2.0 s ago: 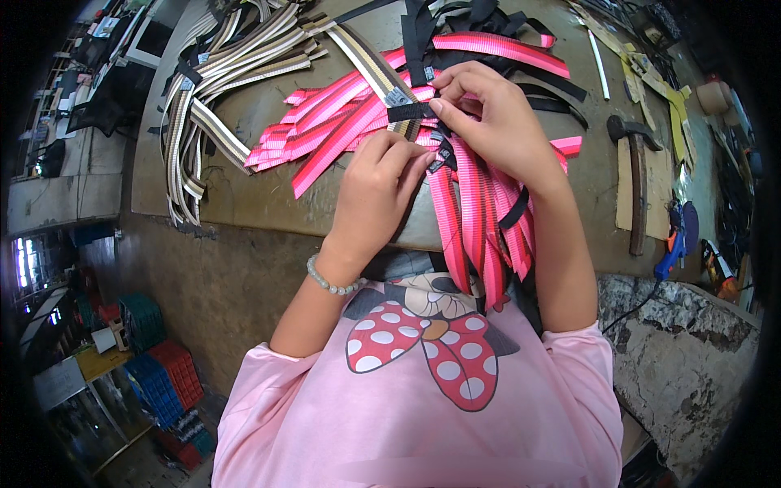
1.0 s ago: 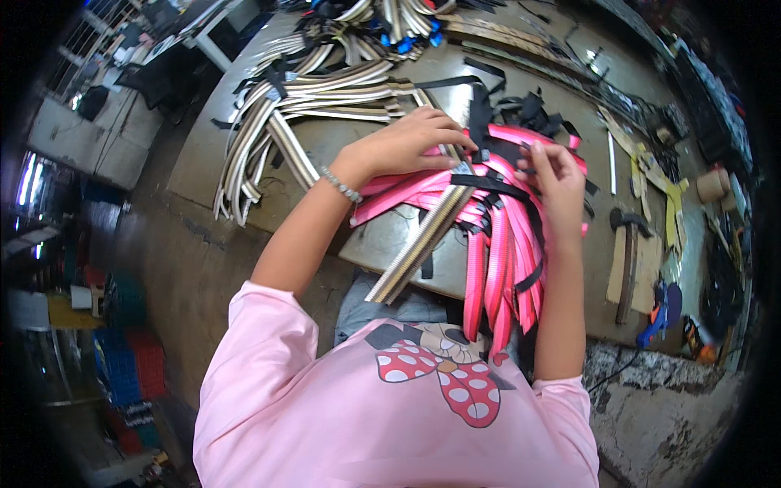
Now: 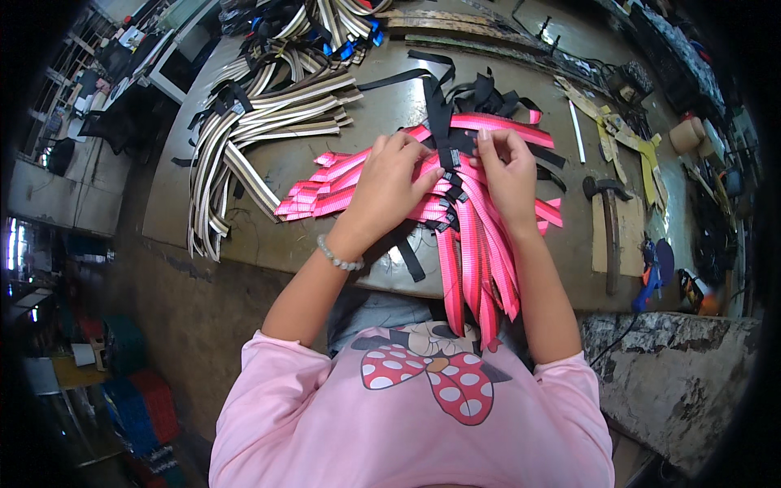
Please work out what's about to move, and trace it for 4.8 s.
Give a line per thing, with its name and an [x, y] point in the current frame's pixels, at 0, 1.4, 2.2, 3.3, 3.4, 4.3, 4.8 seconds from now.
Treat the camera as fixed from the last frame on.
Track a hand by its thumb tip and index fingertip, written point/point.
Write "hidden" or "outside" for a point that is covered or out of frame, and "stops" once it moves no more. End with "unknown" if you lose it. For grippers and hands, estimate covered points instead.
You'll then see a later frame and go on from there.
pink striped strap with black webbing: [445, 157] [436, 171] [444, 172] [436, 160] [435, 160] [440, 159] [439, 117]
left hand: [436, 175]/[421, 153] [423, 163]/[416, 170] [298, 162]/[282, 161] [423, 180]/[416, 182] [425, 176]/[418, 179] [377, 167]/[369, 172] [410, 103]/[413, 110]
right hand: [475, 134]/[473, 143] [448, 155]/[453, 160] [463, 138]/[460, 148] [450, 156]/[455, 160] [449, 156]/[454, 160] [457, 143]/[460, 145] [530, 122]/[519, 122]

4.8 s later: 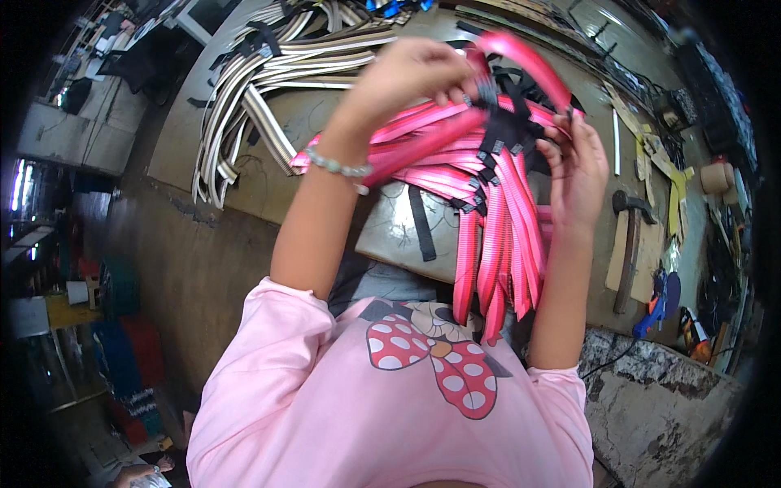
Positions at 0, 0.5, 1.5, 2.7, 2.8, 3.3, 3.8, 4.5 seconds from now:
pink striped strap with black webbing: [484, 93] [280, 48] stops
pink striped strap with black webbing: hidden [492, 141] [485, 140] [461, 164] [464, 159] [468, 159] [466, 155] [357, 28]
left hand: [456, 71]/[457, 80] [391, 83]/[388, 70] [476, 148]/[462, 136] [443, 125]/[440, 136] [394, 98]/[396, 114] [464, 177]/[465, 145] [458, 161]/[455, 152] [355, 44]/[370, 26]
right hand: [577, 121]/[565, 118] [568, 118]/[556, 121] [512, 123]/[505, 134] [479, 138]/[483, 145] [491, 129]/[490, 138] [518, 119]/[507, 126] [488, 133]/[484, 140] [555, 116]/[540, 117]

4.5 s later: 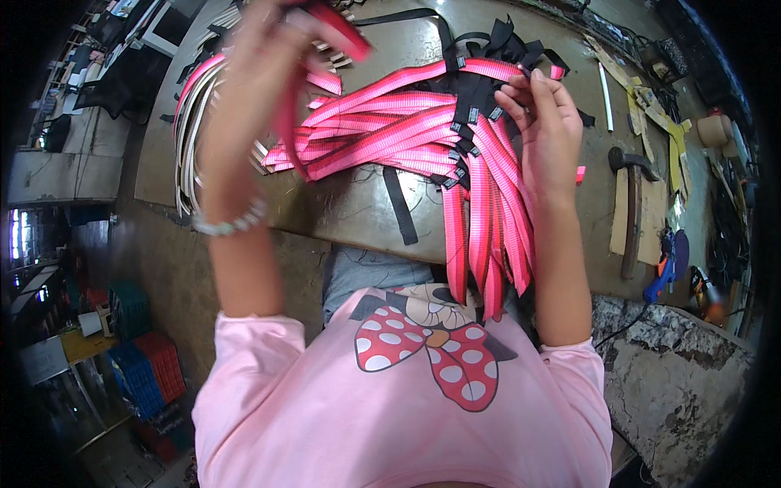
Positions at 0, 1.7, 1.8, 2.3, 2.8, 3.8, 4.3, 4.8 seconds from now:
pink striped strap with black webbing: [299, 15] [232, 45] stops
pink striped strap with black webbing: [454, 65] [474, 96] [475, 96] [456, 117] [452, 121] [450, 118] [462, 124] [465, 124]
left hand: [299, 31]/[315, 10] [459, 128]/[447, 116] [456, 118]/[436, 101] [457, 135]/[436, 122] [442, 112]/[434, 119] [433, 110]/[426, 119] [382, 97]/[378, 104] [454, 153]/[445, 131]
right hand: [533, 73]/[517, 76] [548, 85]/[527, 83] [549, 75]/[530, 77] [479, 89]/[478, 99] [465, 103]/[469, 113] [457, 110]/[468, 117] [471, 98]/[476, 104] [604, 86]/[586, 76]

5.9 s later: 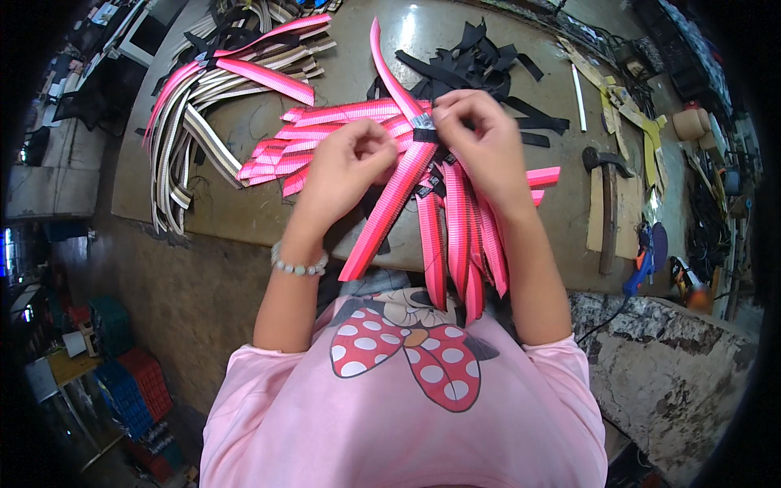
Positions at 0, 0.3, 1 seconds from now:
pink striped strap with black webbing: [425, 129] [432, 130] [202, 91]
left hand: [391, 140]/[390, 144] [419, 138]/[436, 107] [279, 40]/[264, 27]
right hand: [442, 112]/[443, 118] [522, 82]/[508, 87] [519, 80]/[504, 82]

